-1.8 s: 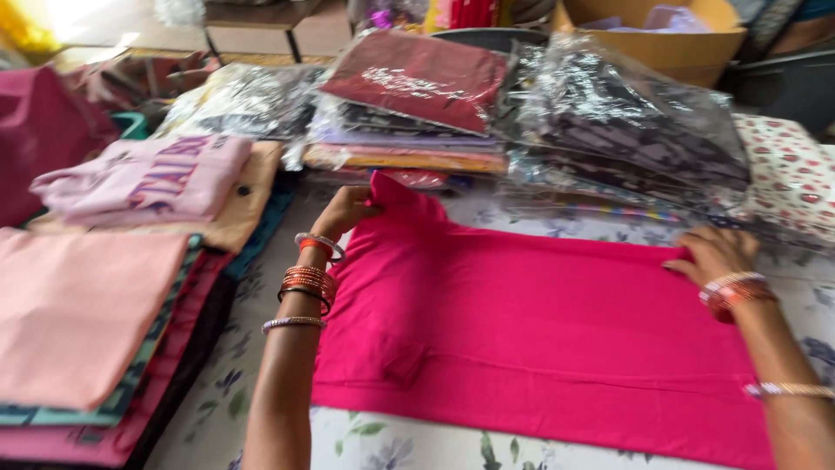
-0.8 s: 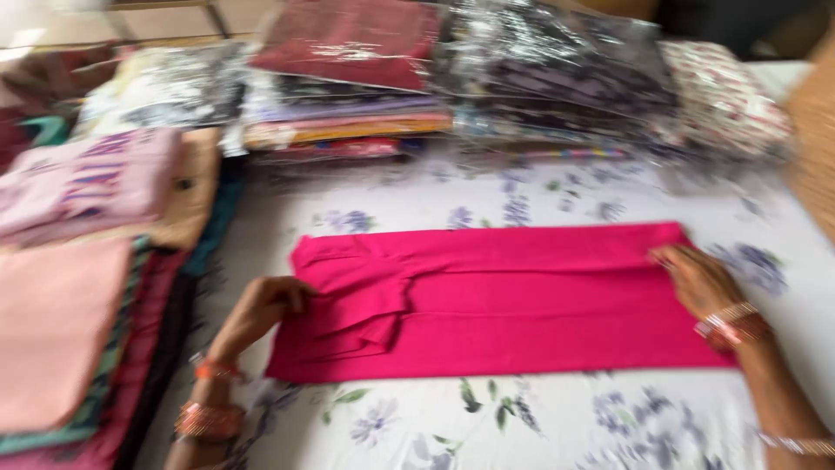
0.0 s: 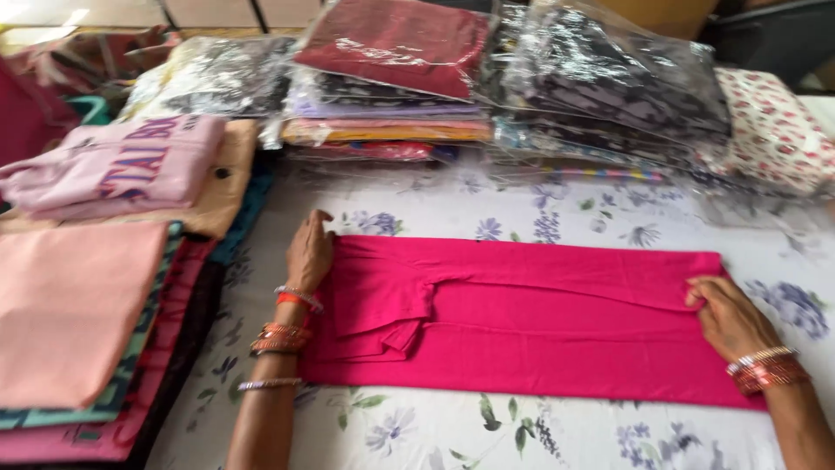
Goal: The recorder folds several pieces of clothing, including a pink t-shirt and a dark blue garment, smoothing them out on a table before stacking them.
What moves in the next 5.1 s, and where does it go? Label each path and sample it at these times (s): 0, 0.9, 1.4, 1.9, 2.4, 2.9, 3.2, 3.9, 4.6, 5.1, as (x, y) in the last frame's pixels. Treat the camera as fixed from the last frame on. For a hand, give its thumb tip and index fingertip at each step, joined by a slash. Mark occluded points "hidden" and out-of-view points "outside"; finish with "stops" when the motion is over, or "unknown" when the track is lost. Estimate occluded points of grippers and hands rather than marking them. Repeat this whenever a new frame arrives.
pink printed t-shirt: (522, 317) (519, 309) (533, 313) (543, 323) (521, 321) (530, 322) (535, 316) (526, 308) (538, 317) (510, 316)
left hand: (331, 233)/(328, 219) (444, 275)/(450, 243) (411, 237)/(429, 227) (327, 237)/(371, 250) (308, 231)/(363, 247) (357, 274)/(348, 244) (385, 262)/(378, 236) (399, 272)/(395, 237) (409, 265)/(402, 234) (436, 260)/(435, 231)
right hand: (710, 308)/(693, 303) (630, 259)/(636, 230) (673, 248)/(675, 220) (453, 324)/(436, 302) (440, 278)/(440, 279) (431, 288)/(435, 253) (417, 296)/(413, 249) (545, 270)/(562, 235) (727, 292)/(773, 292) (708, 303)/(739, 299)

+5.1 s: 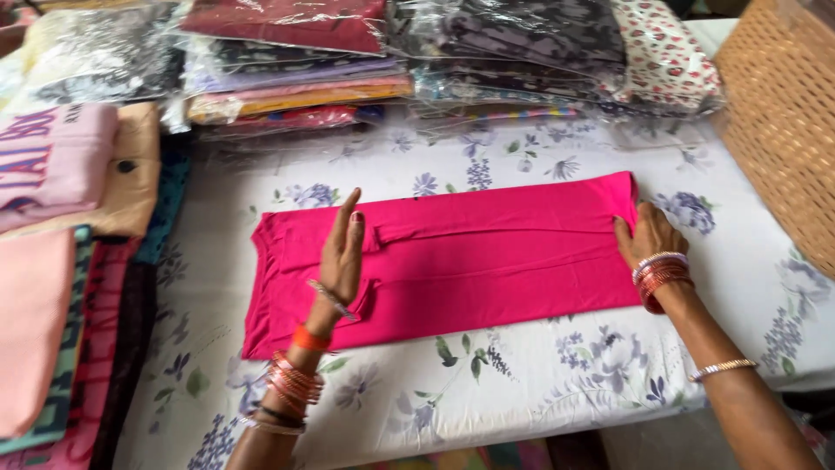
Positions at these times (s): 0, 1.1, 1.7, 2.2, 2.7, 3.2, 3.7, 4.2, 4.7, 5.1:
pink printed t-shirt: (450, 264) (348, 312) (349, 288) (325, 296) (343, 294) (438, 288) (447, 279) stops
left hand: (361, 222)/(359, 193) (150, 350)/(190, 274) (39, 438)/(99, 349) (353, 374)/(349, 355) (447, 358)/(453, 334) (540, 321)/(542, 309) (389, 363)/(388, 345) (381, 357)/(377, 349) (446, 293)/(431, 265) (415, 375)/(392, 318)
right hand: (617, 220)/(641, 213) (345, 223)/(350, 204) (274, 269)/(298, 223) (367, 212)/(368, 191) (432, 210)/(431, 194) (524, 195)/(525, 177) (565, 334)/(562, 319) (581, 328)/(575, 318) (497, 303)/(490, 266) (545, 336)/(540, 276)

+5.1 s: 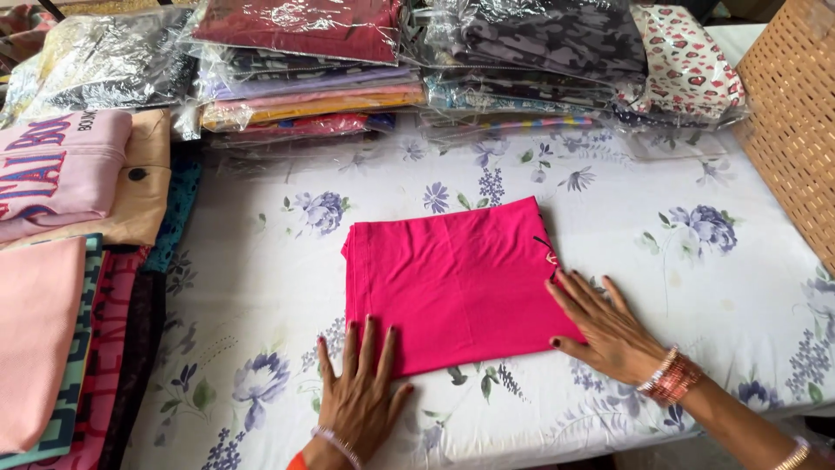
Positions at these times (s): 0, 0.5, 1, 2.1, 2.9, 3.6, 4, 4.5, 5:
pink printed t-shirt: (454, 287) (457, 280) (463, 287) (456, 287) (458, 287) (425, 309) (401, 334) (446, 233) (451, 272)
left hand: (419, 378)/(397, 320) (461, 254)/(444, 214) (389, 241)/(361, 209) (452, 251)/(436, 210) (381, 265)/(387, 245) (416, 327)/(443, 342) (389, 282)/(414, 291) (364, 237)/(379, 247) (327, 289)/(347, 274)
right hand: (551, 344)/(548, 282) (465, 253)/(462, 209) (511, 219)/(527, 181) (451, 256)/(448, 215) (522, 235)/(545, 214) (472, 300)/(480, 252) (528, 351)/(499, 330) (562, 268)/(545, 248) (557, 316)/(520, 284)

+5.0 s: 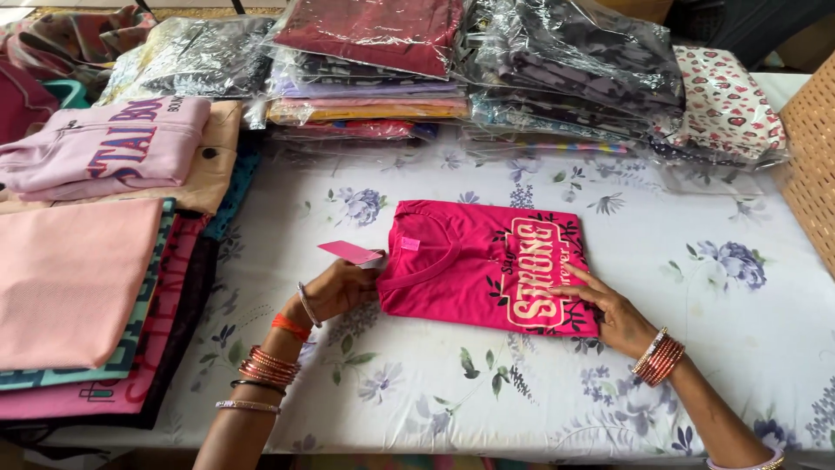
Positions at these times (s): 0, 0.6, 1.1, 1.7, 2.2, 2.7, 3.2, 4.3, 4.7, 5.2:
pink printed t-shirt: (485, 268) (494, 296) (490, 297) (497, 300) (484, 298) (490, 301) (491, 300) (492, 299) (502, 293) (494, 293)
left hand: (369, 272)/(387, 263) (381, 349)/(382, 320) (481, 269)/(463, 228) (477, 275)/(450, 232) (442, 386)/(449, 345) (361, 271)/(342, 248) (379, 300)/(370, 251) (508, 260)/(499, 224) (495, 340)/(486, 283) (439, 356)/(435, 310)
right hand: (581, 326)/(548, 290) (633, 356)/(575, 326) (496, 267)/(504, 224) (534, 258)/(551, 223) (576, 329)/(583, 283) (579, 329)/(585, 283) (579, 329)/(583, 285) (579, 328)/(583, 287) (516, 338)/(522, 287) (590, 340)/(595, 293)

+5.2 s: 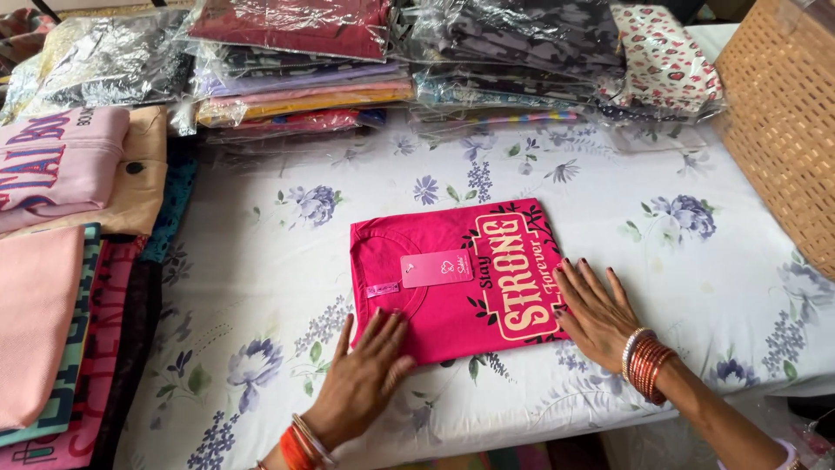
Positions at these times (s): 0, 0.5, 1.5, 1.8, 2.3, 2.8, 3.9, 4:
pink printed t-shirt: (459, 282) (471, 290) (460, 287) (462, 285) (473, 274) (441, 273) outside outside
left hand: (408, 357)/(399, 309) (423, 239)/(411, 206) (369, 298)/(341, 282) (467, 383)/(472, 363) (481, 282)/(509, 259) (272, 287)/(299, 250) outside outside
right hand: (559, 316)/(560, 267) (497, 235)/(502, 198) (540, 263)/(555, 244) (537, 262)/(547, 225) (548, 238)/(541, 198) (515, 245)/(503, 191) outside/(1, 277) (3, 340)/(9, 276)

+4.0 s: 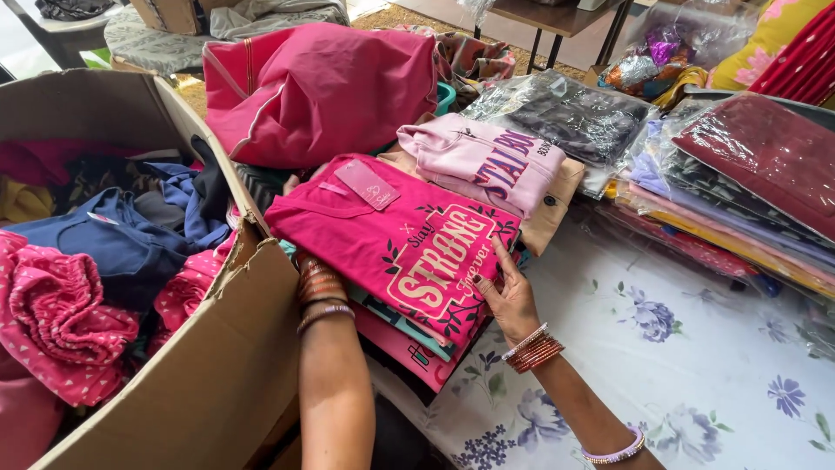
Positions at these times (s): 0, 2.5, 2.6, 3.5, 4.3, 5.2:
pink printed t-shirt: (398, 242) (424, 267) stops
dark blue printed garment: (196, 198) hidden hidden outside outside outside
right hand: (473, 277)/(495, 236) outside/(715, 406) outside/(763, 435) unknown

